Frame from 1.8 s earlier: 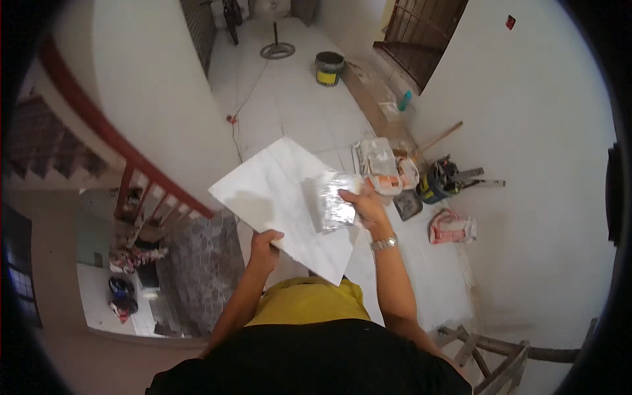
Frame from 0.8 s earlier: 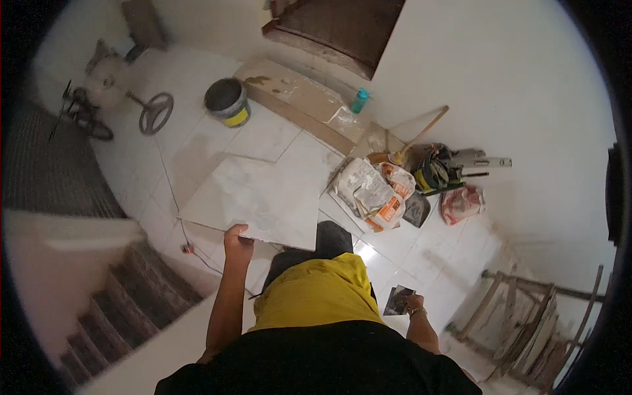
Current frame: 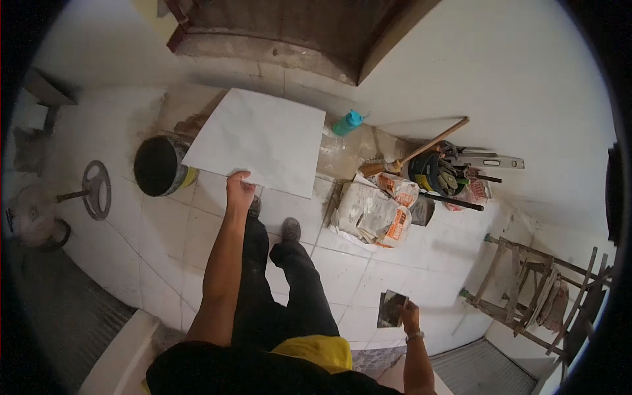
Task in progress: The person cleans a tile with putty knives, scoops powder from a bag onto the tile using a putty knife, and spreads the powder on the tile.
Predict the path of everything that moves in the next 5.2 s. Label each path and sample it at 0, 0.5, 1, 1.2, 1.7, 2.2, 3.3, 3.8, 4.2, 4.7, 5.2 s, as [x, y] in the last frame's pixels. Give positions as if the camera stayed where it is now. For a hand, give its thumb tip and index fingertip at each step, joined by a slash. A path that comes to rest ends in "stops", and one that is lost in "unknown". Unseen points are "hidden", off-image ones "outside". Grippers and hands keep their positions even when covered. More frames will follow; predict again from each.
white marble-pattern tile: [260, 138] [270, 131] [275, 133] stops
stained putty knife with pale handle: [392, 309] [353, 343] [323, 299] [325, 266] [321, 244] [277, 217] [205, 164] [188, 145] [199, 155] [188, 156] [180, 112]
dark steel putty knife: [394, 309] [355, 343] [326, 299] [328, 267] [325, 256] [288, 215] [310, 201] [297, 188] [306, 193] [286, 191] [292, 188]
left hand: [246, 173]/[245, 170] [259, 168]/[256, 166] [261, 177]/[260, 178] [276, 257]/[278, 253] [235, 369]/[235, 371] [268, 223]/[275, 221] [195, 182]/[199, 157] [186, 149]/[188, 145] [190, 151]/[196, 146] [176, 152]/[195, 147] [181, 118]/[177, 111]
right hand: [397, 308]/[396, 303] [361, 340]/[363, 342] [331, 298]/[336, 299] [335, 268]/[336, 269] [325, 248]/[311, 240] [296, 213]/[292, 215] [315, 205]/[318, 195] [302, 201]/[304, 203] [309, 208]/[308, 211] [285, 201]/[291, 191] [294, 196]/[292, 186]

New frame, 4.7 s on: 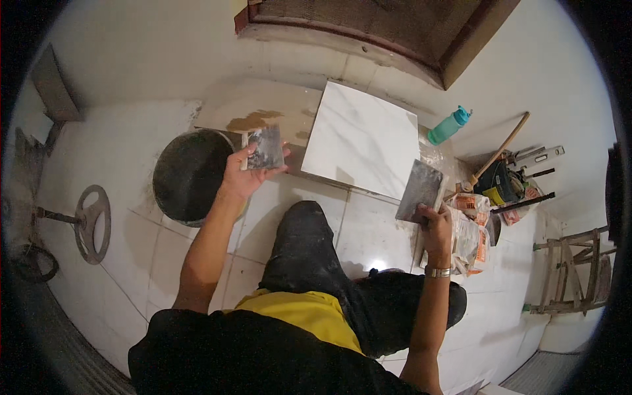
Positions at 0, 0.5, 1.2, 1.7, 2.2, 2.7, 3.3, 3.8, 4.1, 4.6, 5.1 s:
stained putty knife with pale handle: [263, 148] [236, 105] [229, 107] [225, 109] [224, 111] [222, 123] [223, 123] [221, 120] [224, 118] [236, 112] [225, 119]
dark steel putty knife: [421, 193] [410, 198] [328, 166] [338, 169] [386, 183] [398, 121] [405, 113] [356, 134] [354, 143] [388, 103] [321, 96]
left hand: [246, 138]/[275, 137] [238, 112]/[229, 106] [233, 112]/[225, 114] [226, 112]/[219, 116] [225, 116]/[220, 123] [222, 127]/[215, 134] [225, 129]/[215, 137] [223, 127]/[215, 137] [227, 124]/[221, 136] [238, 117]/[234, 127] [226, 127]/[221, 131]
right hand: [423, 206]/[425, 193] [413, 208]/[408, 196] [330, 179]/[334, 176] [339, 183]/[343, 181] [395, 192]/[390, 182] [401, 126]/[401, 124] [412, 121]/[411, 115] [365, 142]/[365, 133] [366, 148]/[363, 142] [390, 109]/[392, 108] [329, 104]/[331, 102]

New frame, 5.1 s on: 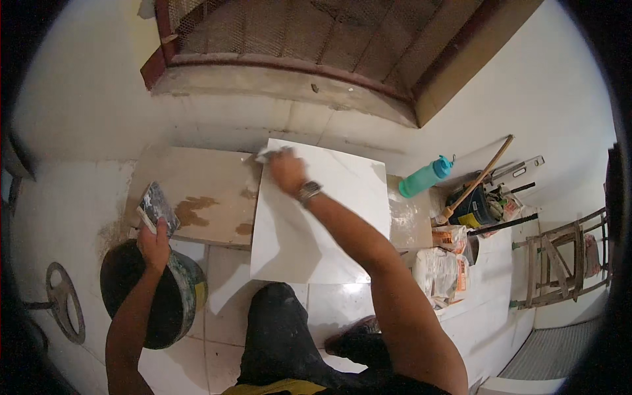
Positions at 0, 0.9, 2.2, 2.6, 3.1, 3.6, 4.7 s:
stained putty knife with pale handle: [157, 208] [160, 211] [168, 201] [166, 202] [161, 205] [161, 209] [167, 194]
dark steel putty knife: [270, 155] [292, 236] [325, 152] [319, 151] [280, 276] [268, 232] [297, 237]
left hand: [160, 221]/[157, 223] [165, 221]/[164, 230] [171, 214]/[169, 222] [170, 214]/[169, 219] [167, 216]/[165, 223] [166, 218]/[164, 223] [170, 204]/[165, 206]
right hand: [279, 164]/[282, 161] [300, 250]/[288, 233] [330, 159]/[330, 153] [326, 159]/[330, 155] [293, 283]/[272, 272] [282, 238]/[272, 228] [296, 249]/[303, 247]

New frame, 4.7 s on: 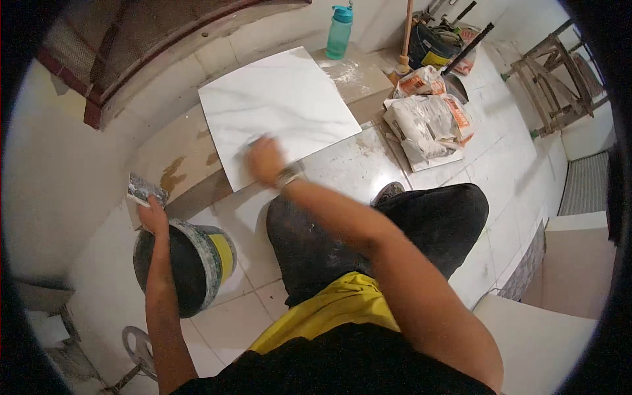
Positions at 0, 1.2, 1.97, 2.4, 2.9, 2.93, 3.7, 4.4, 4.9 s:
dark steel putty knife: [253, 147] [332, 148] [305, 163] [322, 167] [227, 161] [219, 147] [187, 88] [196, 129] [204, 153]
right hand: [258, 156]/[263, 152] [347, 149]/[348, 146] [305, 166]/[317, 158] [313, 168]/[320, 162] [224, 161]/[231, 162] [220, 153]/[226, 155] [192, 94]/[201, 91] [205, 135]/[212, 129] [221, 165]/[228, 161]

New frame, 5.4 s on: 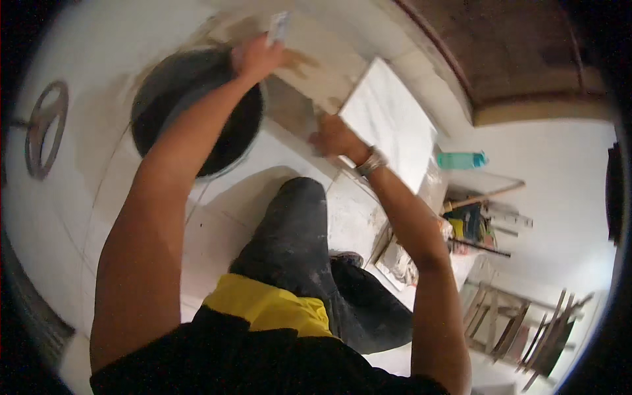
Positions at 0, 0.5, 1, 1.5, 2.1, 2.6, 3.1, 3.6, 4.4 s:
stained putty knife with pale handle: [278, 29] [251, 33] [242, 35] [236, 39] [226, 38] [236, 36] [231, 35] [250, 36] [236, 44]
dark steel putty knife: [316, 117] [424, 213] [423, 191] [443, 138] [436, 129] [441, 148] [430, 162] [426, 221] [424, 117]
left hand: [281, 43]/[270, 45] [252, 43]/[237, 49] [243, 44]/[230, 42] [236, 45]/[222, 47] [225, 51]/[210, 52] [235, 41]/[222, 44] [232, 41]/[216, 45] [248, 44]/[230, 50] [238, 52]/[223, 55]
right hand: [314, 134]/[321, 133] [415, 220]/[414, 225] [416, 199]/[414, 204] [435, 146]/[432, 148] [428, 136]/[429, 136] [432, 151]/[432, 150] [424, 168]/[422, 169] [426, 231]/[428, 227] [438, 123]/[433, 119]

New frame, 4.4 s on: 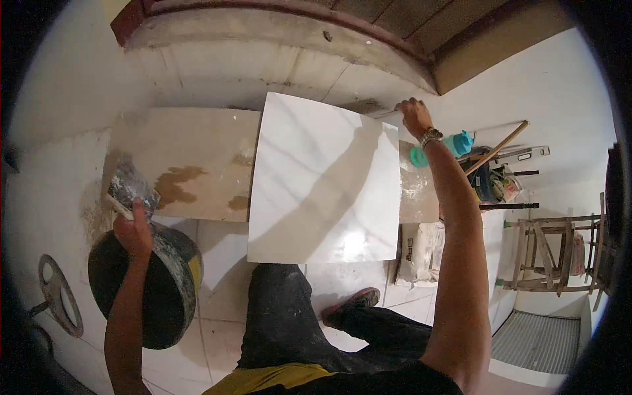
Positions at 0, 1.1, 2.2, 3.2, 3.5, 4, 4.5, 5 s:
stained putty knife with pale handle: [130, 190] [135, 185] [144, 175] [141, 177] [132, 184] [137, 175] [144, 173] [133, 174]
dark steel putty knife: [387, 113] [309, 88] [395, 123] [286, 94] [271, 234] [266, 129] [289, 91] [249, 242]
left hand: [134, 201]/[129, 205] [140, 197]/[141, 208] [149, 189]/[144, 191] [144, 194]/[146, 208] [139, 196]/[141, 207] [146, 192]/[146, 201] [153, 186]/[154, 197] [142, 186]/[140, 195]
right hand: [406, 112]/[398, 109] [328, 90]/[326, 88] [397, 137]/[398, 136] [291, 112]/[292, 106] [288, 243]/[274, 232] [284, 135]/[285, 129] [303, 107]/[302, 101] [267, 266]/[262, 243]

